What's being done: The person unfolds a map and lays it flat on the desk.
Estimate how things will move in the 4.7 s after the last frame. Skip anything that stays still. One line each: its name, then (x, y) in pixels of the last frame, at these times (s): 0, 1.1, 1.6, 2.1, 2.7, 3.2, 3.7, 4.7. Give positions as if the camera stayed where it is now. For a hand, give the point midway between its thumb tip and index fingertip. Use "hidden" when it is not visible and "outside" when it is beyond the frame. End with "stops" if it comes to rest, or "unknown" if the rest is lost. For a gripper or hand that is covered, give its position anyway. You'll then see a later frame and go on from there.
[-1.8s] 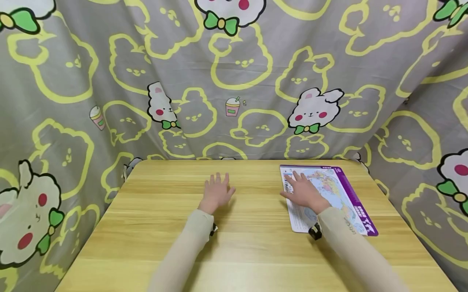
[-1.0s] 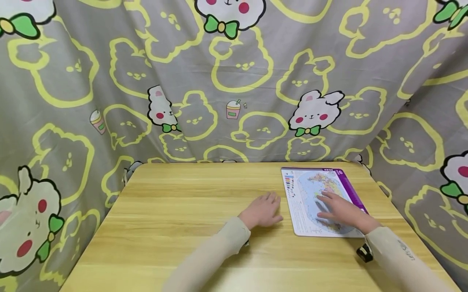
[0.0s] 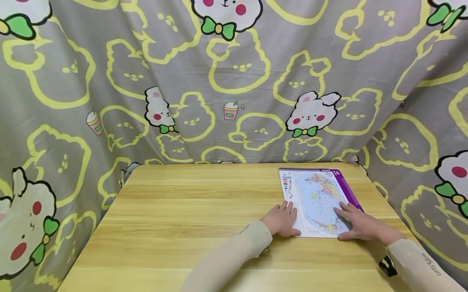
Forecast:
world map with purple border: (320, 200) (305, 199) (297, 199) (288, 198) (282, 198) (275, 198) (269, 197) (257, 198)

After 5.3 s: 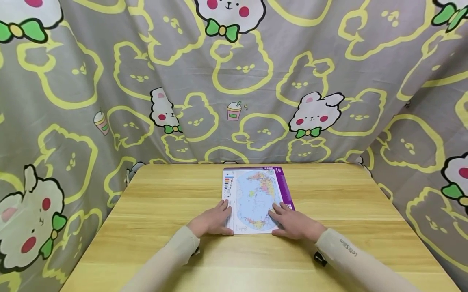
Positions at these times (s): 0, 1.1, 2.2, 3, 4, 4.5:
left hand: (233, 222) (234, 223) (243, 234) unknown
right hand: (271, 224) (270, 224) (278, 220) (281, 215) (281, 208) (279, 203)

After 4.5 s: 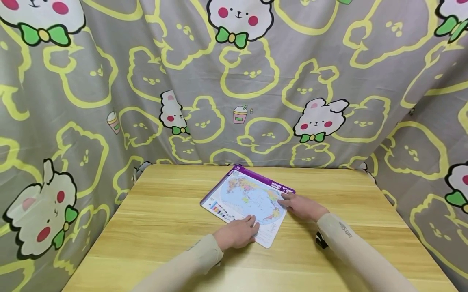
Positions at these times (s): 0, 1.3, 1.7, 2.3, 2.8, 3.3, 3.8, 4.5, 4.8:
left hand: (258, 234) (240, 217) (230, 210) (225, 208) (224, 209) unknown
right hand: (283, 206) (281, 216) (272, 228) (264, 238) (263, 238) (265, 236) (267, 235) (271, 231) (274, 229)

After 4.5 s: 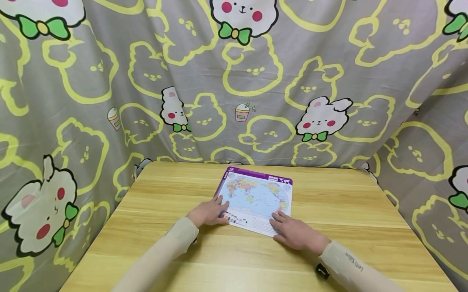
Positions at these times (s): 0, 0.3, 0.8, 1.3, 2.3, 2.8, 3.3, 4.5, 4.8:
left hand: (229, 214) (230, 216) (232, 217) (234, 219) (239, 224) (242, 227) (245, 231) (253, 237) (254, 238)
right hand: (272, 230) (275, 228) (279, 224) (283, 222) (288, 214) (291, 211) (293, 209) stops

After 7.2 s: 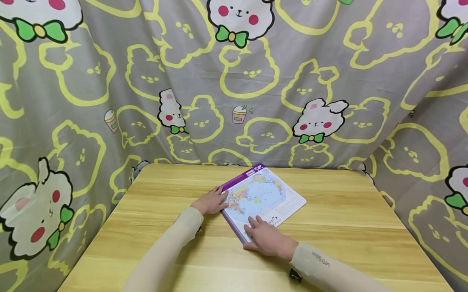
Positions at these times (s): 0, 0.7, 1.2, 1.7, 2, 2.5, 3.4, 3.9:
left hand: (229, 199) (229, 200) (228, 204) (228, 209) (228, 211) (229, 213) (230, 219) (232, 220)
right hand: (244, 238) (245, 239) (248, 242) (254, 244) (256, 243) (260, 243) (268, 235) (270, 231)

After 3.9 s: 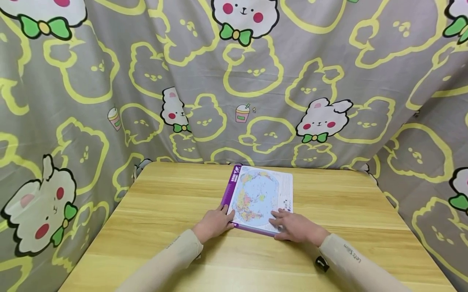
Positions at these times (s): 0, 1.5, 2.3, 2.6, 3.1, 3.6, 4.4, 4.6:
right hand: (272, 231) (275, 220) unknown

